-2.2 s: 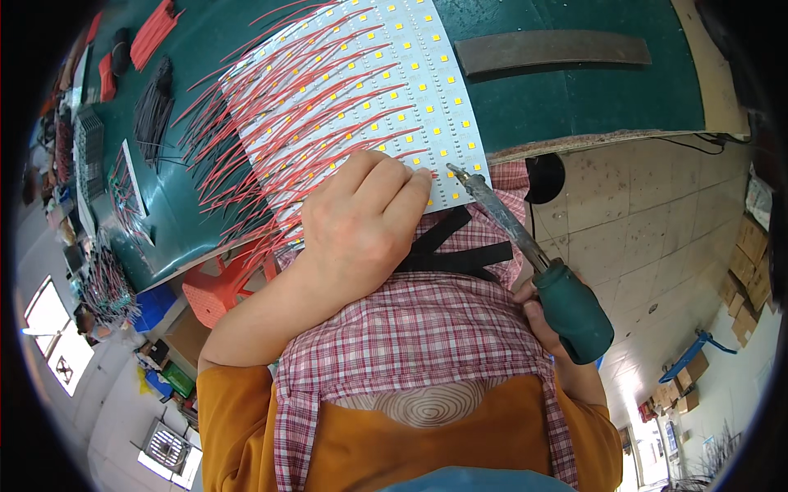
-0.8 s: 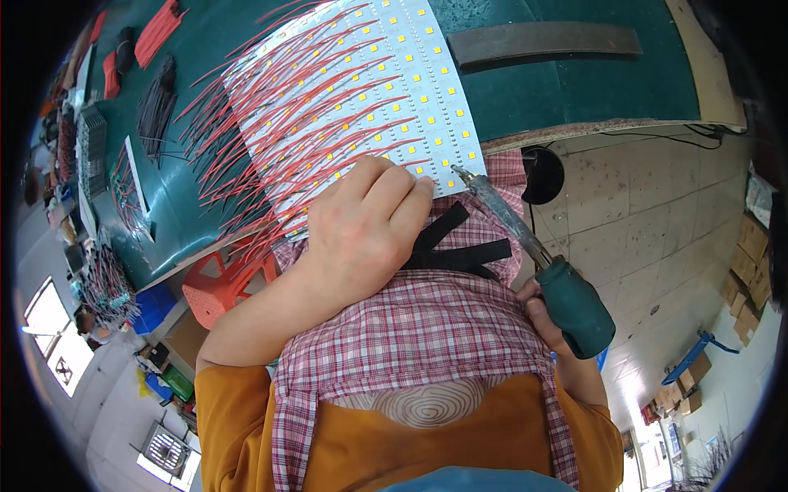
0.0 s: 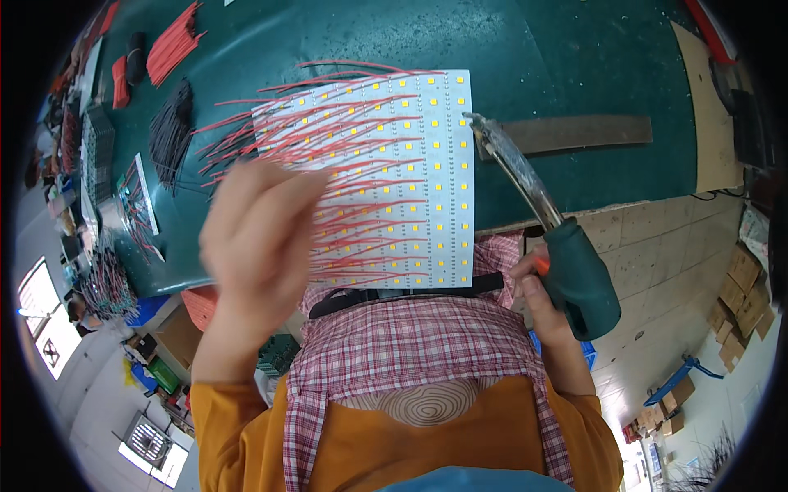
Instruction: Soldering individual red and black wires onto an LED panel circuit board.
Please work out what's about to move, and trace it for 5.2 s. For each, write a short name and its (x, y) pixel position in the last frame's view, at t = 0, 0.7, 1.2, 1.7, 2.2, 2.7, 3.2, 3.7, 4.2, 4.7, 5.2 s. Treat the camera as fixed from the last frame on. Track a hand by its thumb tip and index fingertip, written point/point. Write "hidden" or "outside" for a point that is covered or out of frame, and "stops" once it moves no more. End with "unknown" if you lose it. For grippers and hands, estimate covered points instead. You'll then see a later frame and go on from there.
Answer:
green soldering gun: (568, 246) (544, 290) (538, 300) (559, 280) (580, 266) (572, 265) (564, 267) (544, 270) (527, 285) (534, 294) (530, 291)
small bunch of red wires: hidden hidden hidden hidden hidden (212, 27) (196, 22) (174, 46) (429, 170) stops
left hand: (310, 206)/(323, 180) (410, 168)/(428, 148) (424, 175)/(441, 157) (426, 186)/(433, 161) (272, 57)/(281, 27) (203, 31)/(206, 25) (184, 30)/(189, 21) (214, 62)/(213, 69) (403, 190)/(415, 159) (403, 195)/(416, 164) (406, 190)/(414, 168)
right hand: (508, 286)/(519, 252) (502, 306)/(502, 299) (505, 314)/(506, 306) (512, 309)/(510, 296) (533, 293)/(543, 269) (525, 289)/(530, 271) (520, 293)/(521, 286) (502, 297)/(504, 286) (492, 306)/(493, 286) (499, 312)/(506, 296) (499, 306)/(502, 296)

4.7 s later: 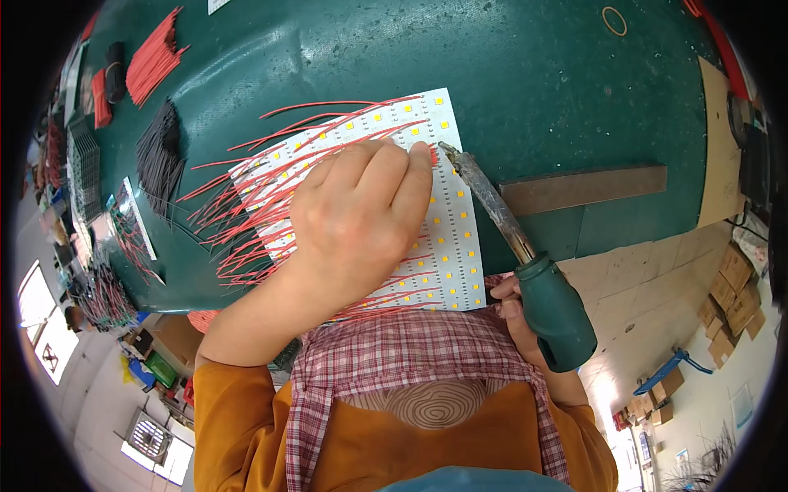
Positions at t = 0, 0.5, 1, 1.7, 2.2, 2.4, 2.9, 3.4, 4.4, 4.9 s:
green soldering gun: (538, 278) (535, 277) (540, 282) (537, 284) (543, 290) (537, 287) (546, 293) (539, 292) (538, 291) (532, 295)
small bunch of red wires: (432, 156) (431, 153) (432, 179) (434, 186) (435, 192) (436, 189) (436, 181) (440, 199) (435, 199) (433, 199)
left hand: (406, 183)/(420, 151) (409, 178)/(417, 155) (405, 196)/(418, 167) (407, 191)/(420, 163) (409, 206)/(422, 176) (410, 202)/(424, 176) (410, 200)/(425, 172) (415, 217)/(428, 192) (404, 202)/(424, 183) (410, 223)/(425, 198)
right hand: (503, 296)/(509, 280) (503, 291)/(506, 281) (499, 299)/(502, 286) (496, 300)/(502, 290) (495, 308)/(499, 298) (498, 302)/(503, 296) (495, 306)/(497, 298) (496, 311)/(498, 302) (497, 307)/(495, 299) (491, 310)/(504, 296)

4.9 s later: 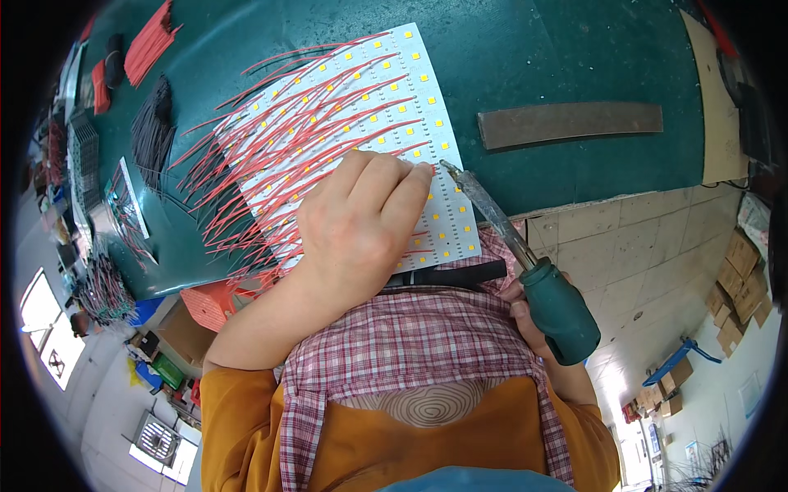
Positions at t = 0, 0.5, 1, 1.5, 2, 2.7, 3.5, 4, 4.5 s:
green soldering gun: (543, 280) (554, 280) (542, 290) (534, 288) (540, 296) (545, 293) (530, 306) (540, 303) (524, 298)
left hand: (407, 199)/(423, 170) (407, 189)/(422, 171) (402, 204)/(425, 186) (401, 199)/(422, 185) (401, 216)/(421, 198) (404, 210)/(420, 196) (404, 228)/(423, 212) (406, 221)/(422, 207) (409, 220)/(423, 206)
right hand: (499, 298)/(513, 282) (504, 298)/(507, 290) (501, 301)/(511, 292) (505, 300)/(515, 289) (508, 306)/(513, 301) (508, 305)/(512, 298) (505, 314)/(508, 303) (503, 312)/(508, 308) (503, 305)/(509, 300)

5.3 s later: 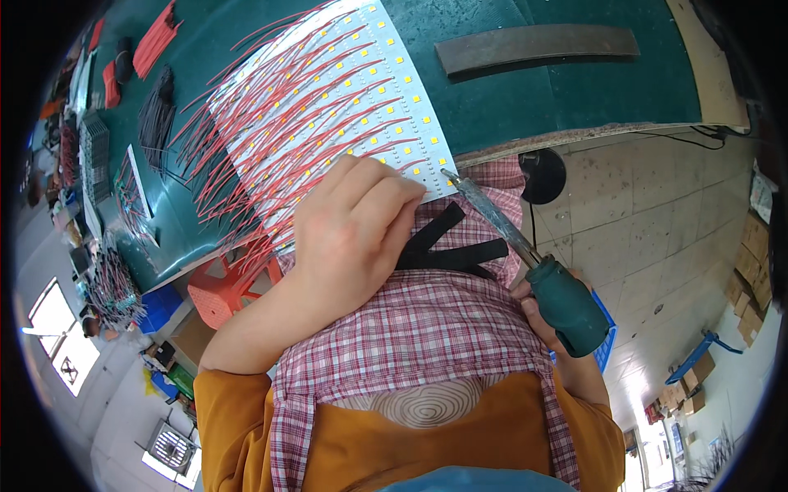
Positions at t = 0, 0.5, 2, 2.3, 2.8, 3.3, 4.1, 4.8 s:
green soldering gun: (549, 278) (541, 283) (595, 203) (615, 166) (536, 12) (559, 53) (668, 98) (661, 102)
white LED panel with wires: (336, 107) (336, 107) (338, 72) (354, 63) (383, 51) (386, 68) (363, 87) (363, 87)
left hand: (400, 199)/(411, 190) (414, 186)/(411, 184) (431, 157)/(433, 103) (425, 135)/(406, 68) (442, 144)/(411, 52) (423, 181)/(397, 76) (178, 80)/(176, 69) (173, 117)/(146, 84)
right hand: (516, 292)/(521, 286) (517, 296)/(521, 280) (545, 237)/(555, 209) (565, 192)/(578, 159) (579, 55)/(548, 6) (574, 85)/(566, 32) (608, 142)/(618, 105) (593, 150)/(607, 105)

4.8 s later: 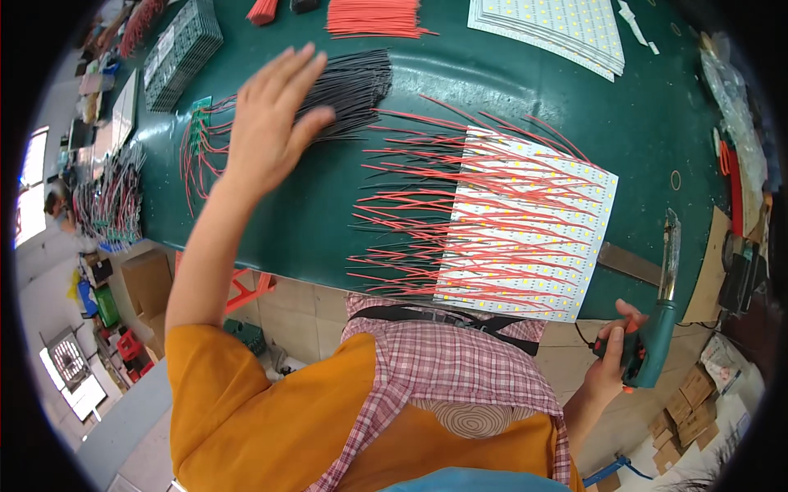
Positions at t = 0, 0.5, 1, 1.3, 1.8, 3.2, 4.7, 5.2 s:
green soldering gun: (661, 320) (652, 309) (650, 308) (642, 315) (638, 309) (631, 303) (608, 241) (653, 175)
white LED panel with wires: (527, 223) (527, 223) (527, 223) (527, 223) (527, 223) (527, 223) (527, 223) (525, 249)
small bunch of black wires: hidden hidden hidden hidden hidden (332, 34) (522, 301) (516, 271)
left hand: (327, 107)/(322, 48) (380, 7)/outside (377, 24)/outside (357, 72)/outside (349, 105)/(336, 40) (316, 43)/(314, 37) (554, 288)/(554, 294) (504, 252)/(515, 238)
right hand: (617, 327)/(635, 307) (608, 322)/(627, 305) (602, 319)/(615, 300) (599, 325)/(611, 304) (594, 322)/(607, 300) (584, 320)/(599, 296) (553, 286)/(583, 244) (624, 197)/(614, 168)

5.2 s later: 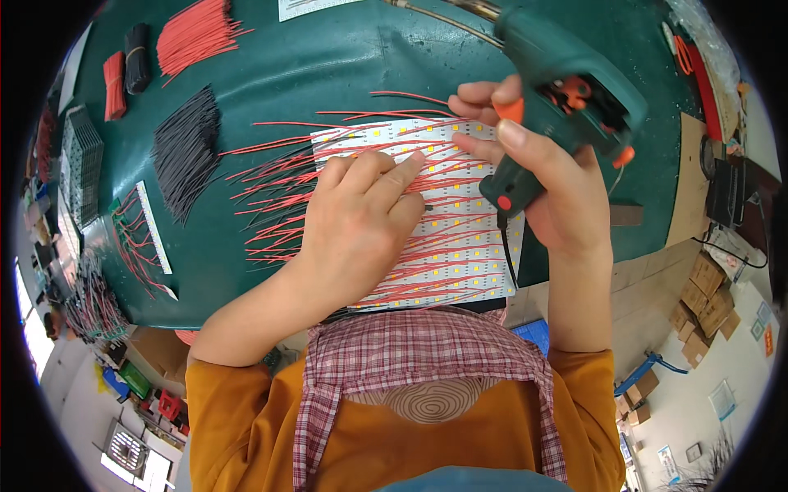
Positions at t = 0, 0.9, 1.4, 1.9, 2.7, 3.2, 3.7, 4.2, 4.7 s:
green soldering gun: (554, 80) (590, 195) (549, 237) (537, 254) (518, 265) (554, 265) (538, 266) (541, 267) (566, 262)
white LED panel with wires: (421, 209) (431, 207) (440, 216) stops
small bunch of black wires: (406, 241) (387, 191) (373, 150) (380, 146) (398, 154) (407, 151) (418, 148) stops
left hand: (405, 216)/(411, 199) (352, 197)/(366, 178) (339, 161)/(357, 130) (350, 168)/(364, 142) (375, 168)/(385, 149) (373, 167)/(381, 146) (383, 163)/(400, 142) (385, 167)/(404, 144) (387, 170)/(402, 146)
right hand: (511, 122)/(498, 86) (565, 242)/(555, 204) (492, 290)/(493, 275) (487, 302)/(491, 282) (469, 317)/(483, 277) (487, 303)/(494, 279) (489, 313)/(501, 281) (486, 318)/(500, 281) (508, 298)/(512, 289)

